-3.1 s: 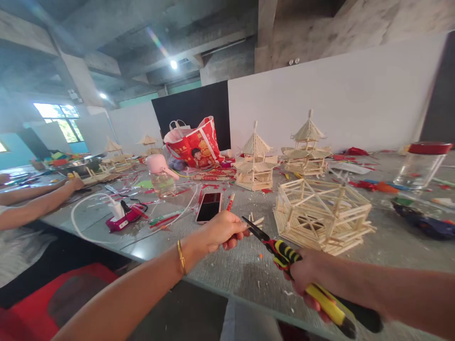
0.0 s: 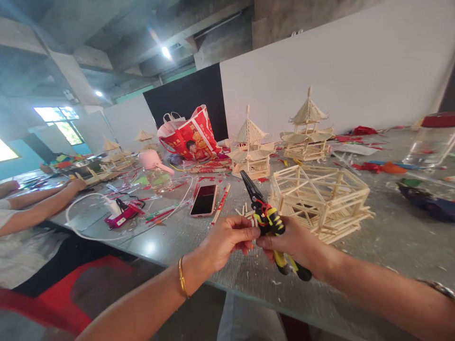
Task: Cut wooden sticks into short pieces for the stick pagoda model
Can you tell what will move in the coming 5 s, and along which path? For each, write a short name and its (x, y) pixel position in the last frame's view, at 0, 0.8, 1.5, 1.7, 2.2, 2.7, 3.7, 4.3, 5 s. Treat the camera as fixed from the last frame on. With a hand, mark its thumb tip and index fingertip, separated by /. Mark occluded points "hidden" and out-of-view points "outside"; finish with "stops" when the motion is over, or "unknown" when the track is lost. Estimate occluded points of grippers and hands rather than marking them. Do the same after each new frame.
yellow and black wire cutters: (270, 221) (274, 228) (275, 227) (277, 224) (279, 223) (278, 224) (281, 223) (277, 224) (281, 225)
short wooden stick: (254, 227) (260, 233) (259, 233) (260, 236) (258, 230) (258, 232) (257, 238) (257, 245) (261, 242)
left hand: (263, 232)/(255, 234) (270, 237)/(263, 240) (269, 236)/(261, 240) (263, 230)/(258, 237) (266, 231)/(262, 238) (267, 234)/(261, 241) (250, 232)/(249, 236) (251, 225)/(252, 231) (259, 244)/(259, 250)
right hand: (256, 241)/(260, 242) (263, 250)/(263, 248) (263, 248)/(262, 245) (264, 242)/(265, 238) (260, 240)/(264, 243) (260, 244)/(264, 240) (262, 240)/(264, 233) (263, 243)/(268, 239) (266, 241)/(266, 236)

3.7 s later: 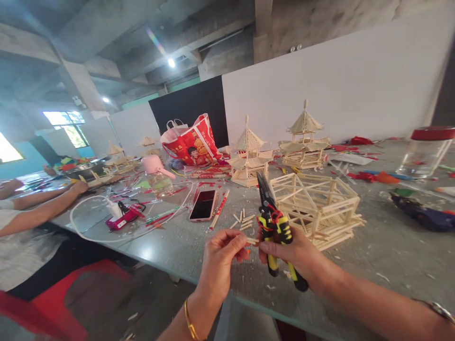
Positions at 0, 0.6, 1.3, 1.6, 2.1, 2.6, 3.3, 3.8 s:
yellow and black wire cutters: (275, 227) (272, 229) (276, 230) (274, 231) (268, 234) (264, 240) (265, 239) (262, 233)
short wooden stick: (252, 242) (253, 248) (256, 245) (245, 230) (225, 212) (224, 212) (226, 212) (225, 200)
left hand: (246, 236)/(245, 239) (247, 228)/(248, 234) (255, 248)/(255, 253) (244, 233)/(246, 238) (227, 214)/(227, 221) (226, 213)/(227, 222) (227, 215)/(226, 226) (227, 207)/(227, 218)
right hand: (257, 242)/(260, 237) (259, 246)/(264, 243) (261, 244)/(262, 240) (263, 246)/(264, 245) (261, 247)/(264, 248) (263, 252)/(259, 247) (262, 250)/(262, 252) (268, 248)/(260, 246)

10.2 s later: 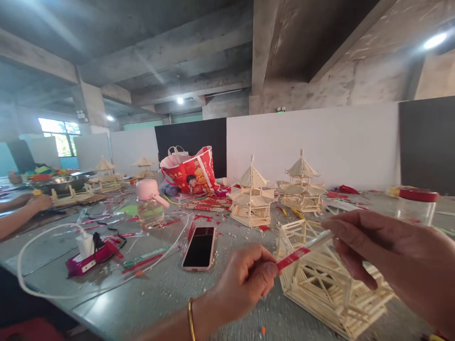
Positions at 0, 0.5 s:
right hand: (330, 224)/(332, 245) (300, 227)/(317, 255)

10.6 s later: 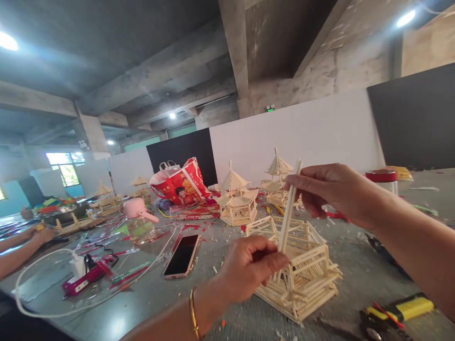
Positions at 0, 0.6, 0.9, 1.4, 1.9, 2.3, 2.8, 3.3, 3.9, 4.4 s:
pair of wooden chopsticks: (288, 216) (231, 203) (225, 208) (220, 211) (223, 212) stops
left hand: (290, 258)/(281, 268) (235, 237)/(242, 239) (230, 234)/(236, 237) (227, 230)/(231, 232) (228, 231)/(233, 234) (228, 231)/(233, 236) (229, 232)/(235, 238) (229, 232)/(232, 243) (228, 233)/(233, 241) (227, 232)/(234, 239)
right hand: (285, 176)/(288, 196) (295, 171)/(297, 185) (301, 222)/(300, 227) (307, 240)/(292, 249) (306, 246)/(293, 258) (303, 246)/(292, 258) (278, 250)/(251, 252) (273, 234)/(251, 230) (274, 225)/(258, 223) (289, 215)/(274, 215)

